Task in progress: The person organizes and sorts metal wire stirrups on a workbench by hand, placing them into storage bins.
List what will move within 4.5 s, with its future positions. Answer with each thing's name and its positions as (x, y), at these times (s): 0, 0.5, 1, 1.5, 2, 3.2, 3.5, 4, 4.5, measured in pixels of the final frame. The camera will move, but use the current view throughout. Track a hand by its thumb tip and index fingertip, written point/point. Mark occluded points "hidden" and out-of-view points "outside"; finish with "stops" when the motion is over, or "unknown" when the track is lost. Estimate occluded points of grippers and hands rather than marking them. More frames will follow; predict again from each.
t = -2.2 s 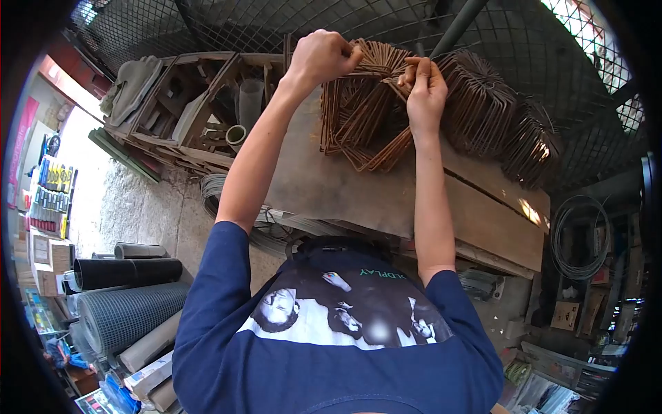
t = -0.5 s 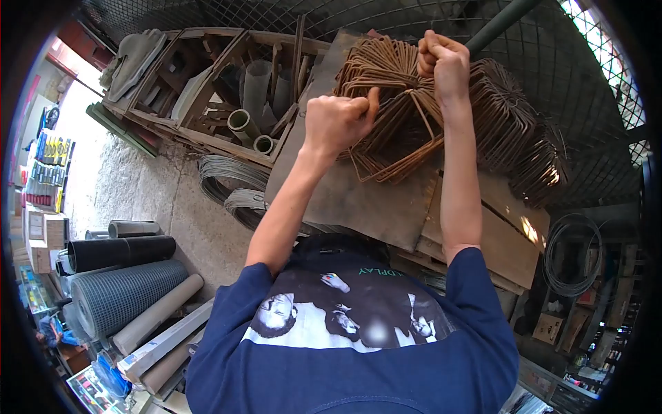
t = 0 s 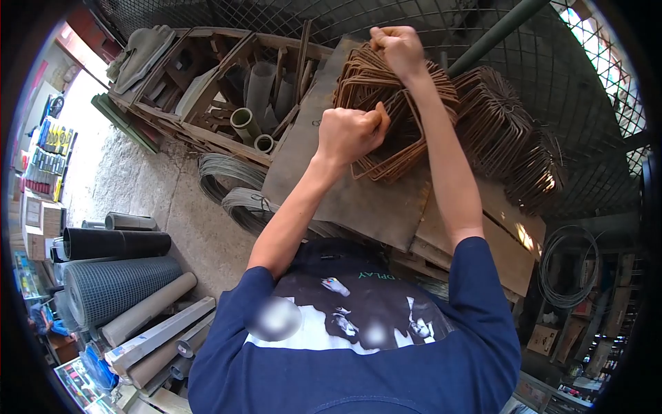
tied bundle of rusty wire stirrups: (393, 110) (396, 112) (394, 114) (392, 116) (392, 112) (395, 108) (394, 105) (394, 99) (399, 95)
left hand: (383, 108)/(367, 130) (382, 101)/(367, 115) (391, 69)/(360, 80) (401, 43)/(401, 44) (369, 55)/(368, 57) (327, 108)/(325, 99) (375, 113)/(376, 99) (405, 66)/(389, 63) (400, 77)/(406, 85)
right hand: (371, 31)/(371, 50) (419, 49)/(418, 51) (392, 112)/(384, 102) (398, 111)/(392, 105) (419, 101)/(414, 94) (451, 171)/(447, 163) (435, 147)/(412, 130) (436, 94)/(421, 90) (429, 90)/(418, 88)

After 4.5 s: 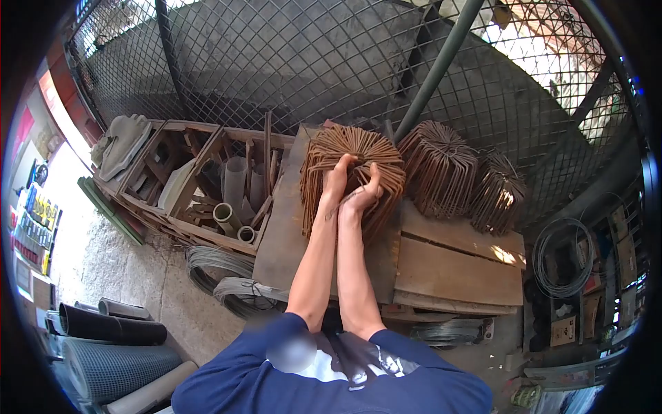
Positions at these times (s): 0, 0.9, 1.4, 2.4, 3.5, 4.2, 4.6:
tied bundle of rusty wire stirrups: (353, 174) (355, 173) (357, 178) (351, 136) (348, 150) stops
left hand: (350, 158)/(357, 163) (352, 157)/(356, 158) (340, 171)/(349, 170) (336, 130)/(345, 130) (350, 188)/(349, 185) (397, 270)/(394, 267) (466, 307)/(461, 302)
right hand: (375, 164)/(366, 164) (371, 160)/(370, 158) (374, 176)/(373, 171) (363, 136)/(357, 128) (378, 184)/(364, 178) (419, 285)/(412, 284) (457, 315)/(450, 314)

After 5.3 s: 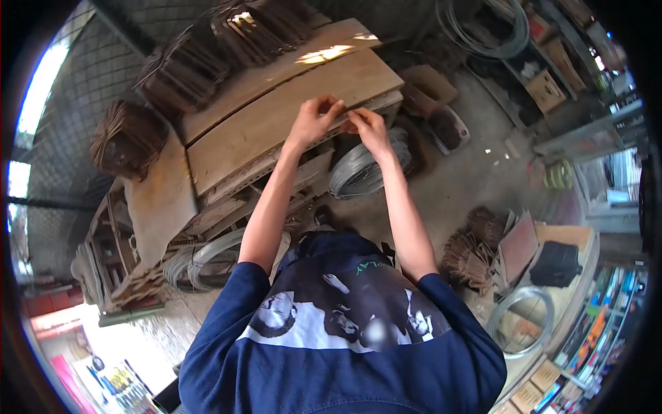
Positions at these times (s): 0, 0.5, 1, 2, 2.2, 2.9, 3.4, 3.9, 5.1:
small bunch of rectangular rusty stirrups: hidden hidden hidden hidden hidden hidden (408, 155) (414, 148) (474, 114)
left hand: (342, 104)/(341, 109) (423, 117)/(420, 115) (456, 140)/(450, 142) (414, 188)/(415, 190) (419, 168)/(417, 171) (411, 176)/(410, 178) (412, 176)/(411, 179) (423, 161)/(418, 160) (460, 92)/(460, 104)
right hand: (350, 113)/(344, 115) (431, 127)/(424, 130) (454, 179)/(450, 181) (442, 175)/(446, 180) (428, 155)/(430, 159) (414, 153)/(416, 144) (414, 154)/(413, 150) (422, 150)/(421, 149) (470, 107)/(465, 106)

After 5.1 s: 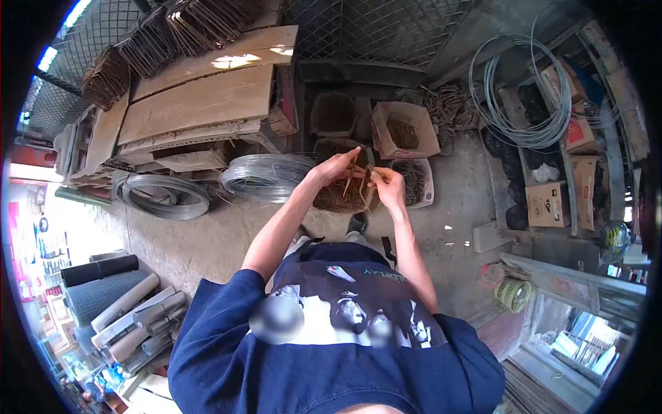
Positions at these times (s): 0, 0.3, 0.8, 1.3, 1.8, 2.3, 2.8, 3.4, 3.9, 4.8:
small bunch of rectangular rusty stirrups: (357, 183) (329, 187) (309, 195) (325, 172) (338, 155) (311, 122) (262, 103) (241, 83) stops
left hand: (360, 148)/(364, 162) (345, 155)/(347, 164) (333, 164)/(326, 168) (324, 174)/(321, 167) (330, 159)/(340, 171) (318, 141)/(325, 145) (243, 120)/(242, 112) (235, 103)/(226, 97) (334, 116)/(332, 111) (344, 236)/(339, 241)
right hand: (372, 172)/(372, 168) (344, 197)/(346, 190) (353, 156)/(360, 162) (337, 147)/(333, 153) (336, 145)/(333, 142) (320, 114)/(315, 106) (274, 108)/(281, 101) (252, 92)/(268, 78) (349, 156)/(355, 160) (371, 225)/(372, 229)

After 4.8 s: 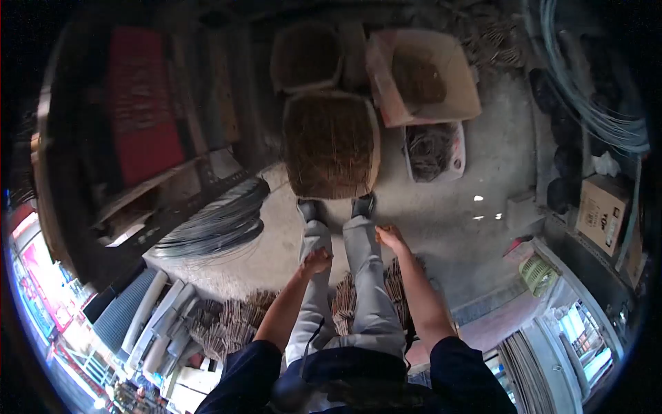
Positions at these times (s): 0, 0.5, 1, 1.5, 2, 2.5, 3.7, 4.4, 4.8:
small bunch of rectangular rusty stirrups: hidden hidden (349, 160) (344, 188) (368, 185) (355, 129) hidden (52, 178) (43, 201)
left hand: (333, 257)/(327, 261) (335, 191)/(331, 192) (332, 203)/(330, 204) (329, 193)/(336, 184) (335, 187)/(365, 199) (321, 166)/(320, 155) unknown
right hand: (374, 227)/(375, 233) (358, 161)/(365, 155) (354, 154)/(361, 151) (362, 187)/(362, 187) (379, 211)/(378, 209) (382, 184)/(378, 185) unknown

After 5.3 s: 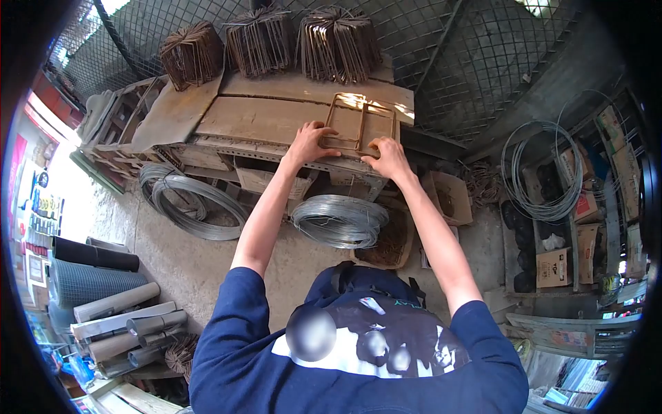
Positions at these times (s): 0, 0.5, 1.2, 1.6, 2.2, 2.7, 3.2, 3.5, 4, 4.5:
small bunch of rectangular rusty stirrups: (344, 120) (344, 116) (371, 119) (369, 127) (369, 127) hidden hidden hidden hidden hidden
left hand: (338, 154)/(334, 131) (345, 134)/(334, 127) (371, 144)/(366, 121) (454, 163)/(444, 141) (449, 190)/(457, 209) (419, 258)/(419, 274) (381, 255)/(378, 259) (379, 260)/(376, 263) (374, 265)/(372, 267) (375, 267)/(371, 268)
right hand: (365, 155)/(373, 147) (361, 124)/(358, 134) (379, 146)/(390, 144) (463, 142)/(424, 140) (456, 217)/(453, 208) (412, 261)/(410, 269) (397, 245)/(399, 247) (392, 250)/(395, 243) (394, 250)/(394, 244) (394, 244)/(395, 244)

